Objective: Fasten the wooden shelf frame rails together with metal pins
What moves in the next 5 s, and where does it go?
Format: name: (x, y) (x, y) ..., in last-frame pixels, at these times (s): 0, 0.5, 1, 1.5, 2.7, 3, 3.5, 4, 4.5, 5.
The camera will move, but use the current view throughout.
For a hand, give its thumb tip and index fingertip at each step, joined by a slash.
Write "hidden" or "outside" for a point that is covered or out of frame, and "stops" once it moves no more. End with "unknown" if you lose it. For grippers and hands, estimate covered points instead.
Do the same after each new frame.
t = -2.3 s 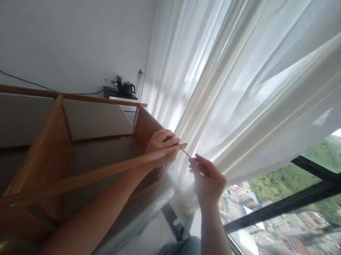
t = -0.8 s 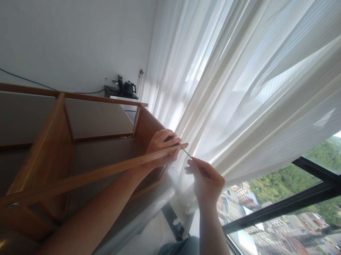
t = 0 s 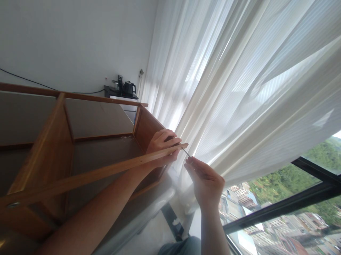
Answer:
right hand: (187, 165)/(192, 158) (190, 162)/(192, 158) (191, 160)/(192, 159) (193, 159)/(194, 157) (191, 161)/(196, 155) stops

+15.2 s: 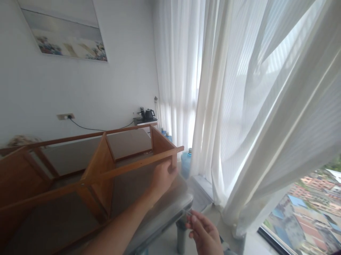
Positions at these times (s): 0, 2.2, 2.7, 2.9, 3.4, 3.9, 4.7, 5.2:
wooden shelf frame: (96, 177) (96, 183) (96, 183) (96, 183) (96, 183) (96, 183) (106, 176) (108, 177)
metal hex key: (188, 214) hidden hidden hidden outside hidden hidden hidden

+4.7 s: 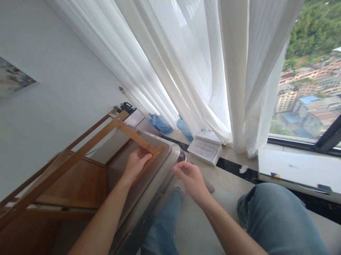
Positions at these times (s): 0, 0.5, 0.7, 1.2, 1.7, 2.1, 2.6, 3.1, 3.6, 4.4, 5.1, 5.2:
wooden shelf frame: (75, 183) (77, 182) (77, 181) (72, 185) (69, 186) (44, 185) (10, 193) (8, 198) (23, 205) (65, 197) (71, 192) (73, 190)
small metal screw: hidden hidden hidden hidden hidden (152, 151) (137, 148) (133, 148) (141, 154) hidden hidden hidden
left hand: (153, 152)/(151, 149) (156, 146)/(151, 142) (155, 146)/(152, 144) (156, 151)/(152, 150) (155, 152)/(150, 150) (137, 143)/(136, 142) (128, 135)/(129, 137) (126, 135)/(132, 134) (138, 143)/(139, 143) (157, 160)/(154, 156) (157, 161)/(151, 157) (151, 164)/(142, 170)
right hand: (173, 166)/(174, 172) (176, 164)/(177, 171) (176, 164)/(176, 170) (171, 166)/(173, 171) (168, 163)/(168, 166) (155, 152)/(155, 155) (141, 150)/(143, 152) (137, 149)/(139, 153) (144, 154)/(147, 159) (160, 164)/(161, 166) stops

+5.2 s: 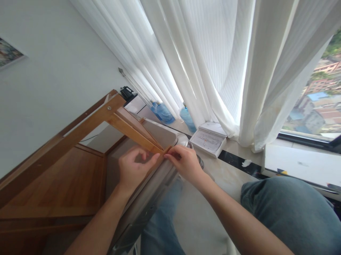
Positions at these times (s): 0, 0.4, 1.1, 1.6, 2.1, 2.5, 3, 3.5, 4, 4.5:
wooden shelf frame: (64, 183) (57, 184) (54, 188) (52, 191) (51, 194) (47, 193) (32, 196) (54, 187) (56, 186) (61, 182)
metal hex key: hidden hidden hidden hidden hidden (183, 158) (175, 160) (192, 151) (187, 163) (179, 160)
left hand: (157, 156)/(147, 162) (157, 153)/(170, 147) (152, 143)/(152, 149) (153, 143)/(152, 149) (153, 142)/(152, 149) (143, 171)/(153, 168) (154, 153)/(144, 143) (155, 147)/(146, 137) (155, 147)/(146, 136) (155, 146)/(146, 134)
right hand: (165, 156)/(168, 158) (166, 156)/(168, 158) (165, 156)/(168, 158) (166, 156)/(169, 159) (187, 152)/(180, 153) (189, 145)/(184, 146) (176, 160)/(178, 161) (193, 153)/(193, 155) (186, 154)/(188, 157) (182, 155)/(184, 157)

